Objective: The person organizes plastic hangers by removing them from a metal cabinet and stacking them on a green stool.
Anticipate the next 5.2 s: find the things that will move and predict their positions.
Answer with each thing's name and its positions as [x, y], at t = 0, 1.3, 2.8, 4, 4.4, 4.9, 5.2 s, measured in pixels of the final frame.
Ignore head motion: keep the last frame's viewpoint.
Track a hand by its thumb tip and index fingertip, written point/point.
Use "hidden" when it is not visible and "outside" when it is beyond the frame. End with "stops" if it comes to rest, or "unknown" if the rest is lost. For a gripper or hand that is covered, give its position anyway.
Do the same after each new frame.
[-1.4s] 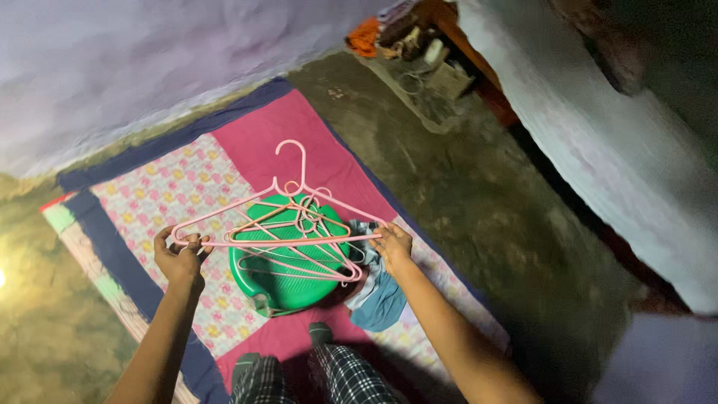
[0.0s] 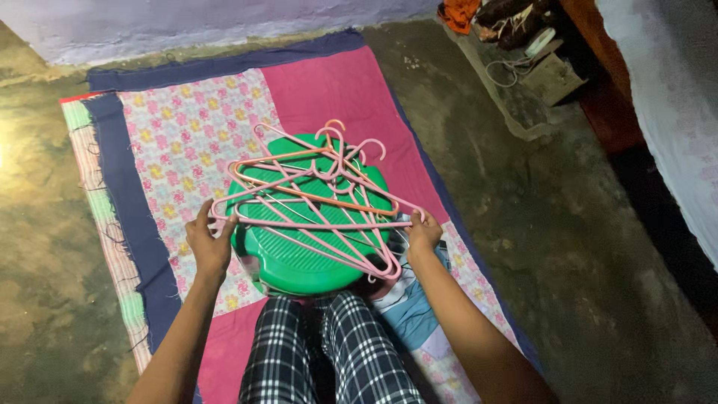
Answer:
large pink plastic hanger: [320, 202] [323, 242] [323, 242] [323, 242] [323, 242] [323, 242] [313, 260]
left hand: [237, 219]/[211, 202] [320, 249]/[311, 242] [318, 262]/[296, 280] [317, 290]/[312, 295] [320, 301]/[316, 297] [335, 277]/[305, 302] [327, 254]/[330, 257]
right hand: [414, 212]/[415, 210] [349, 247]/[352, 236] [325, 267]/[321, 269] [333, 285]/[338, 276] [334, 296]/[342, 288] [339, 272]/[340, 275] [329, 245]/[326, 247]

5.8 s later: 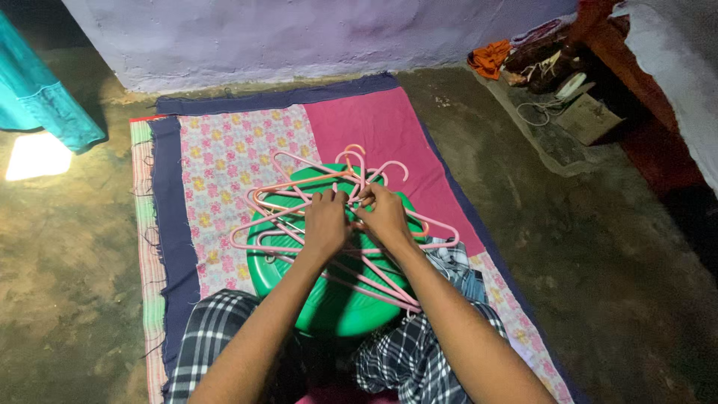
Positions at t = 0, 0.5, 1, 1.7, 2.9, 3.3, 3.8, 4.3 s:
large pink plastic hanger: [346, 222] [338, 228] [342, 216] [340, 211] [313, 201] [292, 215] [285, 212] [308, 228]
orange plastic hanger: [337, 202] [337, 202] [337, 202] [352, 192] [344, 193] [347, 190] stops
left hand: [349, 225]/[342, 203] [344, 237]/[349, 215] [341, 210]/[339, 200] [353, 197]/[362, 192] [352, 187]/[344, 183] [333, 179]/[327, 181] [321, 185]/[313, 186] [344, 198]/[341, 203]
right hand: [357, 210]/[363, 197] [369, 218]/[375, 198] [358, 197]/[368, 193] [377, 196]/[373, 199] [361, 188]/[358, 197] [362, 196]/[361, 200] [367, 211]/[376, 203] [368, 204]/[367, 209]

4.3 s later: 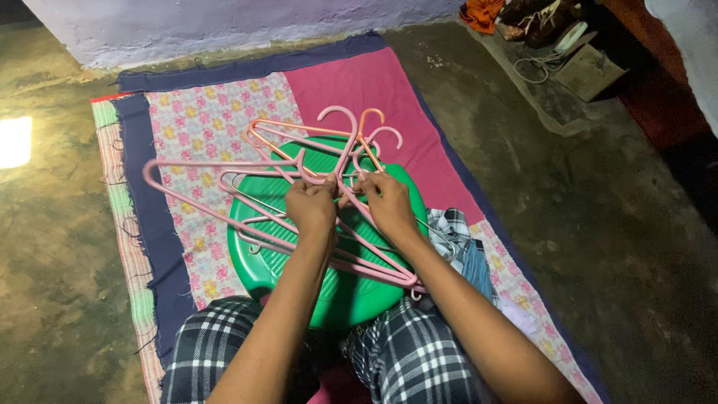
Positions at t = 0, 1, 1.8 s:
large pink plastic hanger: [292, 213] [399, 200] [334, 135]
left hand: [332, 175]/[329, 180] [438, 224]/[437, 205] [334, 181]/[323, 152]
right hand: [359, 180]/[358, 186] [453, 235]/[438, 235] [377, 165]/[364, 167]

